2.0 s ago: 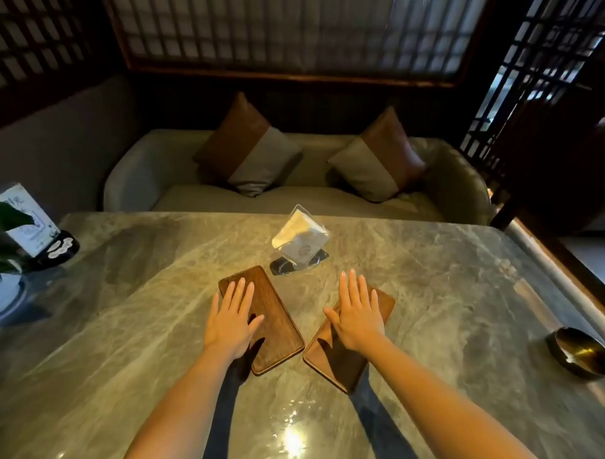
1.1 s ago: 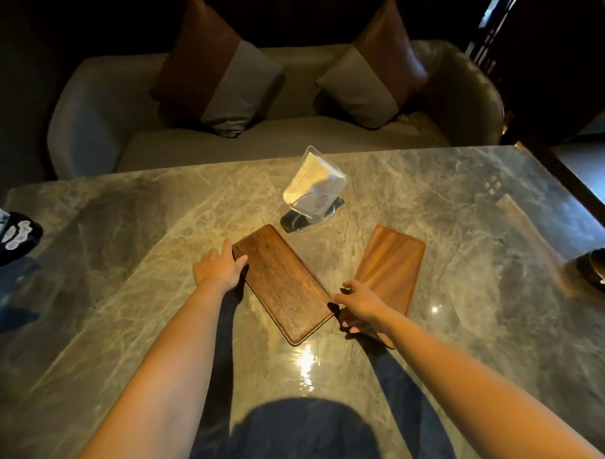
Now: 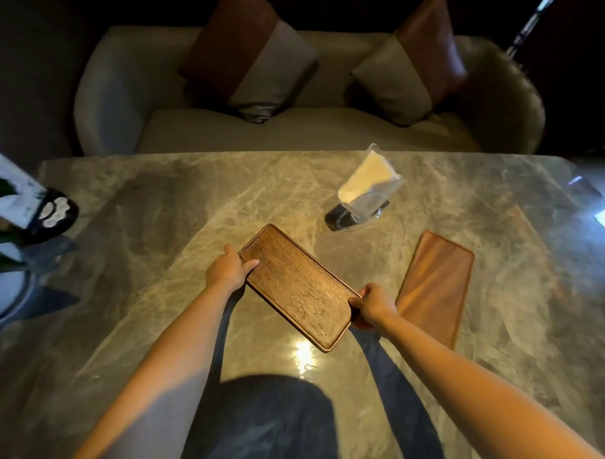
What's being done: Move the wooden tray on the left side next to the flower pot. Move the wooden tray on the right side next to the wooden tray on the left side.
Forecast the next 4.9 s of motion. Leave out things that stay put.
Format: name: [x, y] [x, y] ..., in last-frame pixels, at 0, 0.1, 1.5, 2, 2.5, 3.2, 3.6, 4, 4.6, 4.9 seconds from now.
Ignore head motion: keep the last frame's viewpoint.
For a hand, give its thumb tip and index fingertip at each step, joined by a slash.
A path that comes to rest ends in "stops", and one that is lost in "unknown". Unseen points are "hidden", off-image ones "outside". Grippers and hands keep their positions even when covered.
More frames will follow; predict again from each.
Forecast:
dark brown wooden tray: [299, 287] [283, 285] [83, 305] [66, 308] [70, 291] stops
left hand: [255, 259]/[230, 254] [235, 261]/[210, 259] [91, 362]/[75, 372] [88, 351]/[70, 371] [53, 324]/[31, 330] [270, 253]/[244, 219] [382, 254]/[360, 218] [414, 294]/[377, 268] [423, 322]/[380, 310] [415, 332]/[381, 318]
right hand: [349, 298]/[358, 299] [334, 291]/[345, 292] [73, 241]/[84, 231] [61, 247]/[60, 233] [86, 266]/[85, 228] [305, 247]/[317, 205] [427, 237]/[443, 201] [463, 259]/[479, 228] [453, 265]/[463, 248] [449, 273]/[467, 251]

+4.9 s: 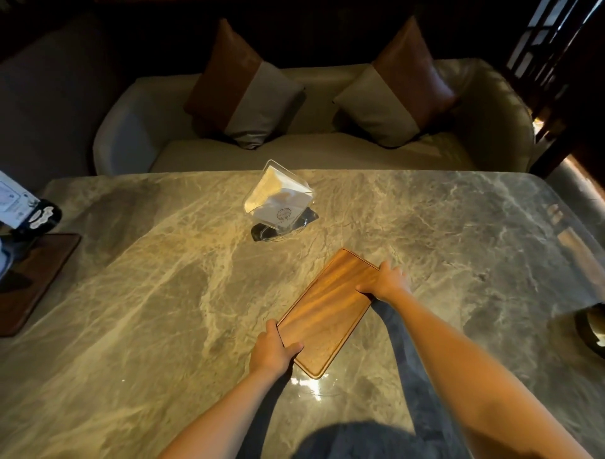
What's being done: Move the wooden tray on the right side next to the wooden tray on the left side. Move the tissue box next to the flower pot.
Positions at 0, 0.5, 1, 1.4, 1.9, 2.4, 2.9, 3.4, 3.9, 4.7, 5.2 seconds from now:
lighter striped wooden tray: [328, 311] [249, 307] [125, 304] [83, 296] [78, 285] [75, 283] [67, 276] stops
clear acrylic tissue holder: [279, 199] [279, 199] [279, 199] [279, 199] [279, 199] [279, 199] [279, 199] [279, 199] [279, 199] [276, 209] [235, 252]
left hand: [302, 341]/[277, 325] [225, 343]/[202, 328] [104, 346]/[81, 338] [65, 334]/[40, 329] [56, 321]/[34, 309] [54, 322]/[31, 311] [51, 289]/[27, 282] [166, 222]/[140, 192] [263, 225]/[246, 180] [261, 226]/[255, 196] [219, 273]/[212, 240]
right hand: [355, 286]/[385, 266] [279, 276]/[308, 257] [157, 267]/[186, 247] [104, 265]/[139, 243] [99, 256]/[135, 235] [98, 257]/[125, 232] [88, 239]/[102, 205] [173, 196]/[186, 144] [281, 208]/[304, 153] [287, 222]/[295, 192] [247, 268]/[257, 235]

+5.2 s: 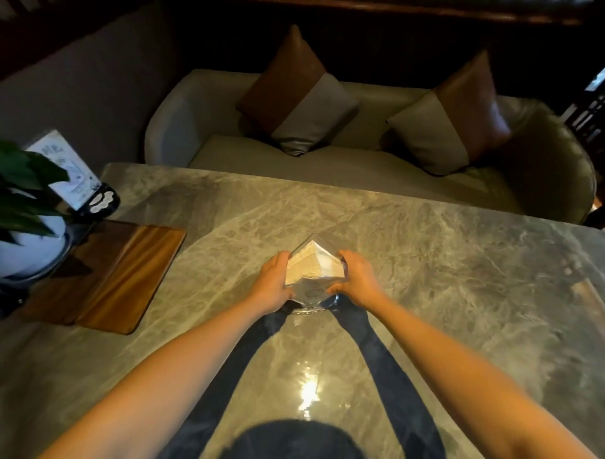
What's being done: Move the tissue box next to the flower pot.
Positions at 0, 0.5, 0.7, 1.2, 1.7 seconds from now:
clear acrylic tissue holder: [313, 273] [179, 300] [88, 302] outside outside
left hand: [296, 293]/[290, 256] [158, 329]/[145, 288] [59, 346]/[38, 305] outside outside
right hand: [325, 292]/[334, 257] [192, 314]/[197, 264] [102, 319]/[100, 265] outside outside

